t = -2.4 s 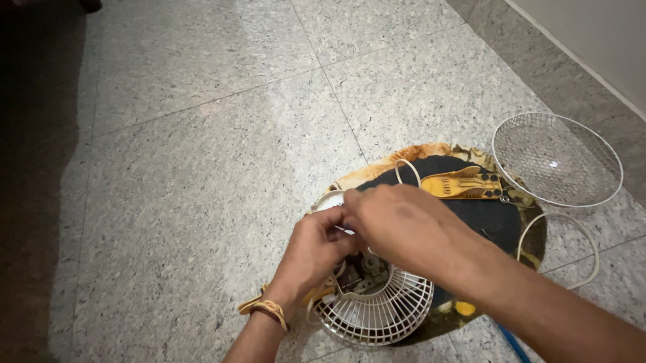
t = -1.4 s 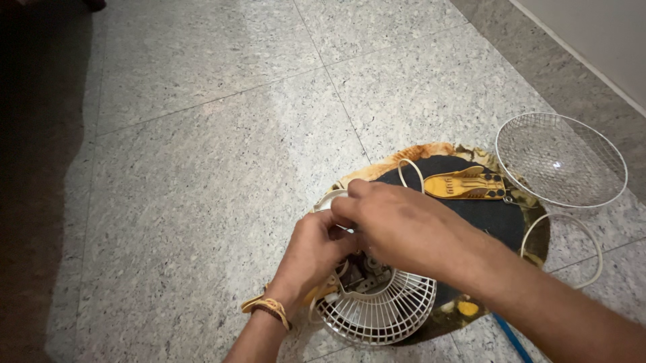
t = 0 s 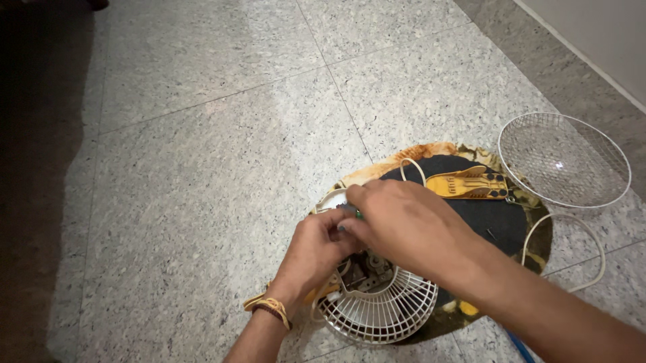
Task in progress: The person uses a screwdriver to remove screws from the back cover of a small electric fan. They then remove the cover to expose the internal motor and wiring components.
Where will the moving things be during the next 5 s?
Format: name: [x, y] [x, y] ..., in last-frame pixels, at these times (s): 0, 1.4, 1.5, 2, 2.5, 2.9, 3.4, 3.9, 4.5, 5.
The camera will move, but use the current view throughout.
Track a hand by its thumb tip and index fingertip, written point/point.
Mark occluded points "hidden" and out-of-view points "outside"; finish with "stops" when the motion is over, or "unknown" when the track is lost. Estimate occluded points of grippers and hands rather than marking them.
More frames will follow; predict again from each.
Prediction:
small green screwdriver: [359, 215] [359, 231] [359, 232] hidden hidden hidden [356, 219] hidden hidden hidden
right hand: [360, 230]/[366, 220] [355, 229]/[357, 217] [362, 236]/[347, 220] [370, 240]/[344, 225] [356, 237]/[344, 221] [358, 236]/[345, 220] [354, 233]/[363, 219] [362, 226]/[363, 218] [366, 224]/[362, 206] [371, 219]/[373, 207]

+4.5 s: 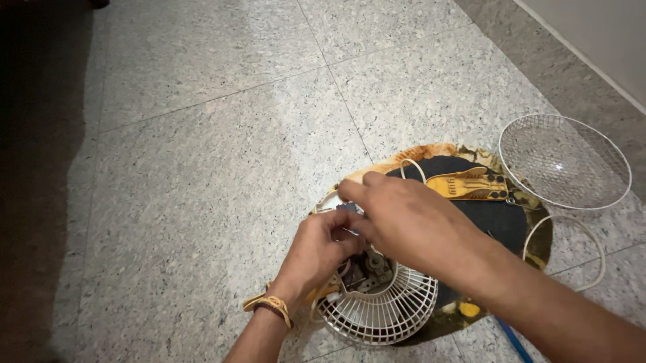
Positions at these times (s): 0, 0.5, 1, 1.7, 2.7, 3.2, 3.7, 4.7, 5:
small green screwdriver: hidden hidden [366, 234] [370, 214] [370, 212] [369, 214] [369, 214] [482, 176] [631, 196]
left hand: [361, 244]/[367, 230] [359, 245]/[365, 231] [360, 246]/[365, 231] [358, 244]/[365, 227] [355, 244]/[364, 230] [354, 244]/[364, 232] [359, 246]/[365, 232] [372, 236]/[375, 213] [428, 219]/[429, 200]
right hand: [367, 224]/[363, 206] [371, 219]/[373, 207] [371, 221]/[376, 215] [361, 222]/[372, 212] [359, 225]/[371, 213] [360, 226]/[370, 213] [366, 224]/[369, 216] [432, 176]/[433, 168] [479, 195]/[487, 191]

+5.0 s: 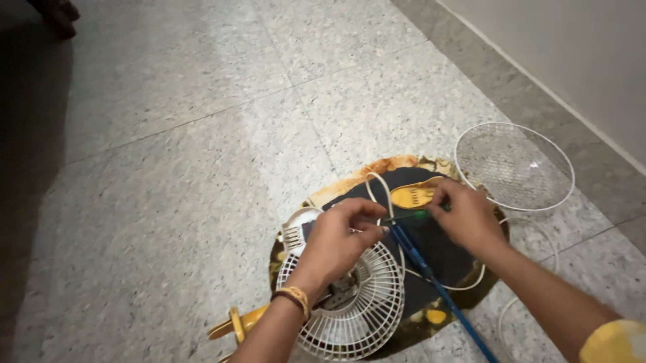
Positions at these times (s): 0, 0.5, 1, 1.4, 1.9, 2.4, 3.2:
long blue screwdriver: [435, 282] [461, 299] [424, 277] [397, 320] outside outside outside
left hand: [378, 233]/[380, 215] [417, 237]/[414, 221] [401, 244]/[350, 188] [372, 237]/[336, 183] [337, 234]/[306, 195] [312, 234]/[286, 207] [297, 221]/[269, 180]
right hand: [430, 206]/[437, 202] [421, 265]/[429, 238] [392, 241]/[404, 200] [357, 232]/[364, 199] [336, 222]/[340, 201] [331, 215]/[330, 192] [332, 182]/[324, 163]

